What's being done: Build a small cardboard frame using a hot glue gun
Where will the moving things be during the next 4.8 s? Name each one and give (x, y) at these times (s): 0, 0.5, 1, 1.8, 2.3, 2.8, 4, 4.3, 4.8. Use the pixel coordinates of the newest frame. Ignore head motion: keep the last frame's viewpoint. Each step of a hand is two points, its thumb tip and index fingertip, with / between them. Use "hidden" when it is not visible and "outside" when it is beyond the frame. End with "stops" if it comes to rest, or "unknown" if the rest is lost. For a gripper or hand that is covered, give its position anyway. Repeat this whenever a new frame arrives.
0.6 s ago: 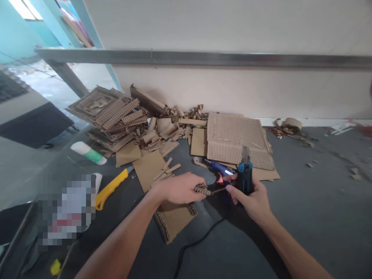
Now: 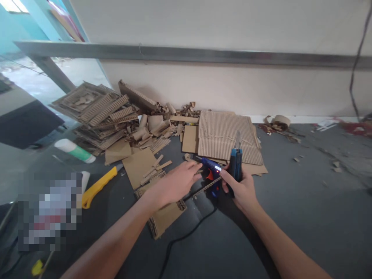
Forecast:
blue and black utility knife: (235, 164) (233, 160) (219, 133) (219, 131) (212, 142) (205, 149) (201, 155) (200, 155) (193, 161)
thin corrugated cardboard strip: (203, 188) (199, 191) (194, 165) (195, 168) (186, 151) (177, 143) (178, 151) (176, 146) hidden
left hand: (202, 175)/(204, 165) (201, 169)/(200, 182) (198, 168)/(206, 177) (201, 171)/(207, 181) (191, 159)/(190, 166) (183, 148)/(180, 153) (179, 146)/(178, 156) (178, 146)/(176, 156) (177, 151)/(174, 156)
right hand: (222, 170)/(225, 170) (216, 170)/(221, 170) (203, 145)/(210, 144) (204, 146)/(210, 144) (207, 150)/(210, 146) (204, 155)/(202, 149) (200, 160)/(204, 160) (199, 162)/(203, 161) (193, 167)/(199, 171)

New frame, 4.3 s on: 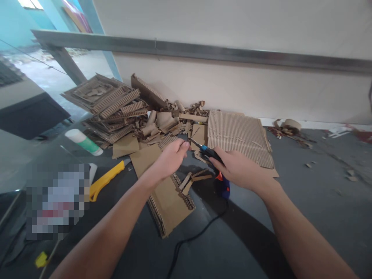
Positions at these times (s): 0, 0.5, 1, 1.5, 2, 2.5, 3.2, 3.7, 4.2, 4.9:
blue and black utility knife: (211, 153) (205, 159) (202, 160) (199, 164) (196, 162) (199, 162) (201, 158) (243, 155) (269, 200) (272, 206)
thin corrugated cardboard strip: (188, 143) hidden hidden hidden hidden hidden hidden (180, 158) hidden hidden
left hand: (190, 143)/(187, 153) (188, 148)/(184, 153) (187, 148)/(184, 157) (183, 150)/(179, 156) (185, 154)/(181, 159) (184, 148)/(179, 155) (162, 134)/(156, 145) (181, 162)/(176, 169) (197, 176)/(193, 183) (166, 179)/(163, 177)
right hand: (211, 160)/(213, 160) (205, 165)/(209, 170) (203, 167)/(207, 172) (200, 172)/(203, 176) (198, 169)/(201, 172) (203, 170)/(206, 176) (202, 164)/(206, 169) (238, 153)/(244, 162) (258, 182)/(262, 188) (216, 179)/(229, 189)

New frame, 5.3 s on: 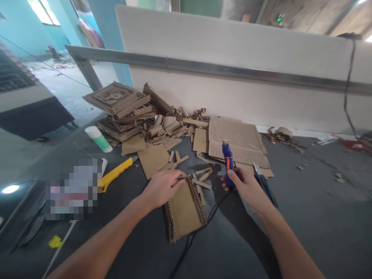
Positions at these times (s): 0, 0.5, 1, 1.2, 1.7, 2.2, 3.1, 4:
blue hot glue gun: (228, 162) (209, 177) (218, 173) (218, 175) (226, 175) (220, 166) (204, 171) (203, 170)
small cardboard frame: (184, 208) (186, 212) (185, 208) (184, 208) (191, 215) (191, 210) stops
thin corrugated cardboard strip: (182, 177) (184, 178) (184, 177) (182, 176) (188, 179) (185, 182) (164, 164) (172, 170)
left hand: (183, 179)/(185, 179) (185, 180)/(185, 182) (188, 190)/(185, 188) (182, 185)/(180, 177) (183, 177)/(187, 179) (188, 188)/(186, 185) (171, 164)/(170, 165) (177, 169)/(181, 172)
right hand: (226, 170)/(227, 176) (206, 188)/(207, 188) (214, 179)/(215, 178) (213, 184)/(217, 181) (226, 177)/(218, 179) (216, 176)/(223, 173) (210, 180)/(213, 171) (213, 178)/(216, 171)

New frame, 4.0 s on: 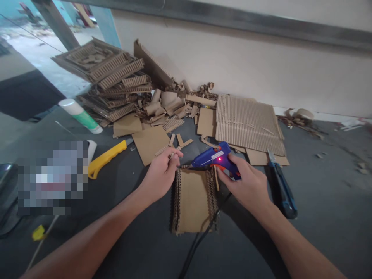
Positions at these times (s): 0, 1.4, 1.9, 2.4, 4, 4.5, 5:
blue hot glue gun: (215, 159) (217, 160) (222, 159) (227, 160) (238, 150) (230, 163) (226, 166)
small cardboard frame: (194, 201) (194, 201) (194, 201) (194, 201) (194, 201) (185, 201) (184, 203)
thin corrugated cardboard strip: (171, 156) (175, 160) (175, 159) (175, 159) hidden (194, 167) (195, 170)
left hand: (177, 155)/(182, 158) (180, 161)/(180, 160) (180, 160)/(180, 158) (180, 161)/(180, 159) (178, 156)/(185, 158) (191, 165)/(193, 166) (194, 170)/(197, 167)
right hand: (220, 166)/(225, 158) (226, 168)/(227, 160) (233, 169)/(231, 159) (241, 169)/(238, 159) (229, 162)/(233, 156) (210, 175)/(216, 167) (209, 174)/(216, 169)

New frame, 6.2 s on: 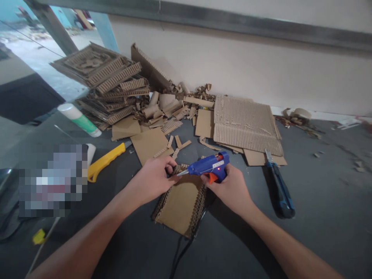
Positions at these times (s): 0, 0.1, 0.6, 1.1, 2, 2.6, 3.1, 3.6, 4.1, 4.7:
blue hot glue gun: (210, 167) (209, 167) (209, 167) (213, 167) (236, 162) (220, 167) stops
small cardboard frame: (181, 203) (180, 203) (177, 201) (177, 200) (190, 184) (193, 197) (190, 201) (188, 199) (188, 200) (189, 196)
thin corrugated cardboard strip: (182, 167) (182, 167) (183, 165) (183, 164) (198, 158) (196, 168) (200, 171) (198, 170) (197, 170) (194, 167)
left hand: (181, 176)/(176, 172) (181, 176)/(177, 172) (184, 167)/(180, 163) (190, 167)/(186, 161) (181, 164)/(184, 154) (189, 173)/(188, 169) (187, 176)/(195, 175) (187, 175)/(195, 176) (187, 175)/(195, 177) (193, 174)/(190, 156)
right hand: (204, 176)/(213, 176) (204, 176)/(211, 175) (203, 177)/(209, 176) (206, 176)/(213, 177) (217, 165)/(216, 168) (203, 182)/(211, 180) (205, 185)/(209, 185) (201, 187)/(209, 186) (202, 186)/(208, 187) (206, 180)/(211, 184)

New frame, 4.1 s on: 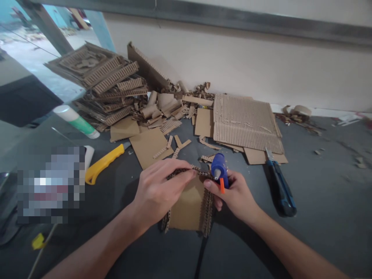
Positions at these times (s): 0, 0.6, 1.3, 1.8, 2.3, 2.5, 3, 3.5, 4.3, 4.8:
blue hot glue gun: (219, 169) (221, 167) (222, 165) (250, 147) (234, 151) (240, 148) (244, 148) (249, 148) (222, 164) (201, 171)
small cardboard frame: (189, 201) (190, 197) (193, 196) (188, 205) (183, 208) stops
thin corrugated cardboard strip: (197, 170) (194, 168) (197, 167) (193, 173) (184, 176) stops
short corrugated cardboard strip: hidden hidden hidden (190, 166) (192, 166) (191, 166) hidden hidden (182, 121) (177, 125)
left hand: (187, 176)/(195, 177) (193, 175)/(190, 156) (192, 168)/(192, 169) (192, 170)/(187, 177) (184, 169)/(181, 171) (181, 166)/(183, 166) (179, 148)/(176, 150) (196, 144)/(195, 144) (172, 125)/(169, 124) (165, 129)/(162, 124)
right hand: (202, 187)/(209, 187) (206, 180)/(212, 185) (208, 178)/(217, 181) (231, 156)/(227, 157) (224, 160)/(229, 163) (229, 157)/(231, 156) (233, 156)/(235, 157) (236, 154)/(236, 156) (216, 173)/(230, 173) (205, 180)/(206, 166)

